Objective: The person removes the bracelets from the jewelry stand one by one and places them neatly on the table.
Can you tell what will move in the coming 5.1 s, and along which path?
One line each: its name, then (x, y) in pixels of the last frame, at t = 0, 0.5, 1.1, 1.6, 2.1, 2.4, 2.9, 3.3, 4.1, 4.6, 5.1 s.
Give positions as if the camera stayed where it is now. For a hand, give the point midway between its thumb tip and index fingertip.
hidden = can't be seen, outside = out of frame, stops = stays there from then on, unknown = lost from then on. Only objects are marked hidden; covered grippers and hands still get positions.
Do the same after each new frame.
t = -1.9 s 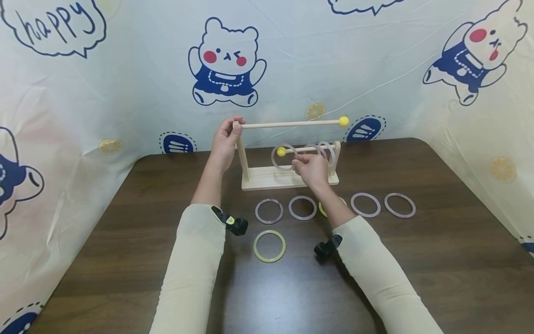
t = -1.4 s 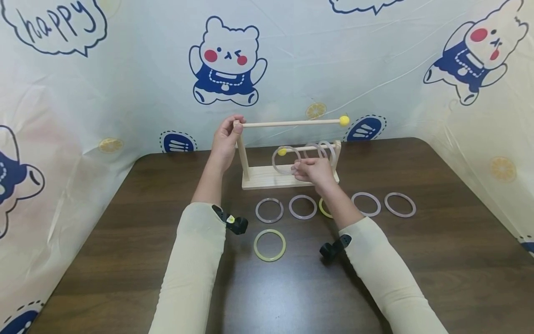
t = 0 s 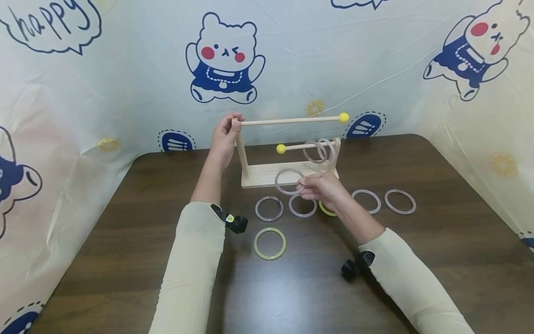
translucent mauve bracelet: (290, 181) (290, 189) (293, 200) (296, 213) (300, 225) (304, 231) (307, 236) (308, 237) stops
right hand: (292, 182) (291, 188) (294, 198) (296, 207) (298, 215) (300, 220) (303, 225) (306, 227) (310, 230) (308, 228) (306, 213)

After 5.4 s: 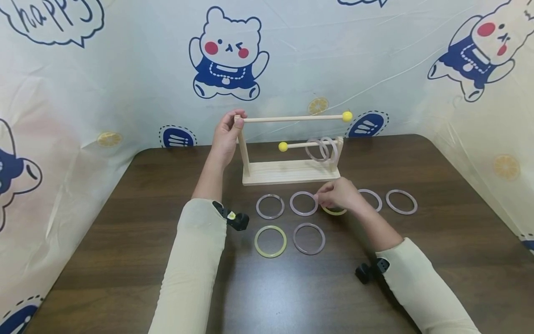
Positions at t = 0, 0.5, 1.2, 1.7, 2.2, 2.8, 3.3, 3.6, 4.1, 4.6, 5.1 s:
translucent mauve bracelet: (317, 150) (317, 150) (317, 150) (316, 151) (315, 152) (310, 151) (305, 151) (303, 151) (299, 152) (296, 150) (291, 150)
right hand: (308, 197) (320, 162) (318, 151) (315, 150) (313, 151) (309, 149) (304, 150) (301, 150) (297, 152) (294, 149) (291, 147)

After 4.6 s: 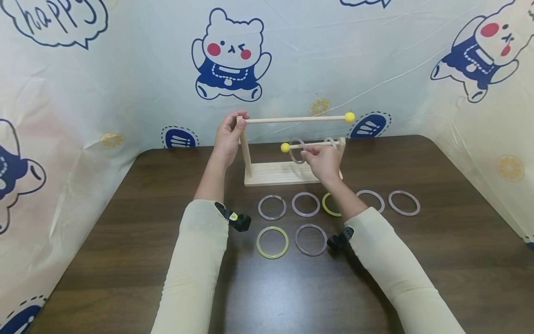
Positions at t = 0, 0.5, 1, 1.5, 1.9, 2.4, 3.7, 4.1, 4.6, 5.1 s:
translucent mauve bracelet: (298, 151) (293, 151) (290, 152) (292, 153) (296, 153) (302, 157) (310, 191) (318, 205) (330, 214) (340, 224)
right hand: (296, 150) (293, 148) (292, 149) (296, 150) (301, 152) (305, 156) (310, 184) (314, 196) (324, 205) (332, 213)

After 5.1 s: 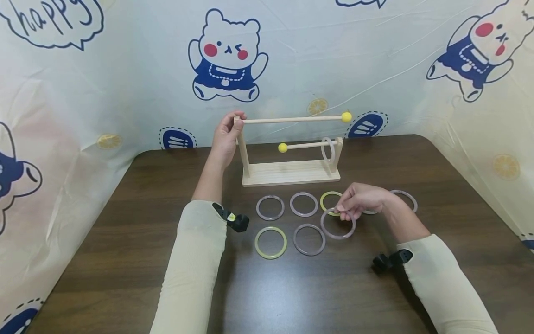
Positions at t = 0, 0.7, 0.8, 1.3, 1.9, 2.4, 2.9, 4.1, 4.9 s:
translucent mauve bracelet: (338, 224) (348, 233) (349, 234) (350, 236) (347, 237) stops
right hand: (330, 213) (340, 222) (340, 223) (344, 224) (343, 225) (342, 226) (344, 224) (333, 196) (331, 156)

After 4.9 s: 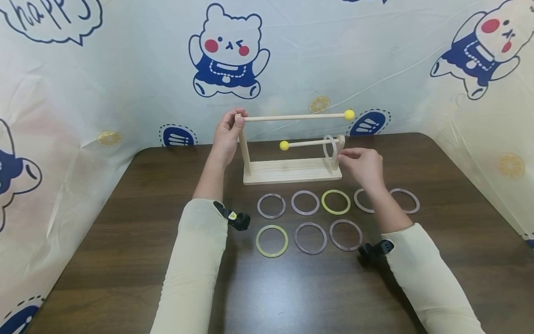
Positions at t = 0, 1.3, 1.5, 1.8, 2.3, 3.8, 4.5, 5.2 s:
pale whitish bracelet: (330, 148) (327, 149) (328, 149) (328, 149) (324, 148) (306, 149) (298, 149) (291, 148)
right hand: (333, 154) (325, 149) (326, 149) (326, 149) (323, 148) (304, 147) (295, 147) (290, 146)

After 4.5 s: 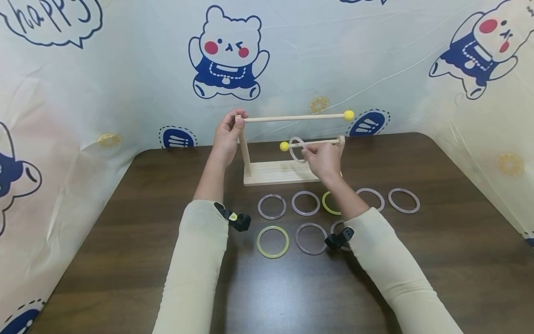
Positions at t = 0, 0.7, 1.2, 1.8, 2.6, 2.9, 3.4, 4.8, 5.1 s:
pale whitish bracelet: (298, 149) (291, 149) (289, 150) (290, 151) (305, 159) (312, 162) (322, 166) (354, 191) (361, 199)
right hand: (296, 148) (291, 147) (290, 148) (293, 150) (308, 158) (314, 160) (324, 162) (353, 184) (359, 192)

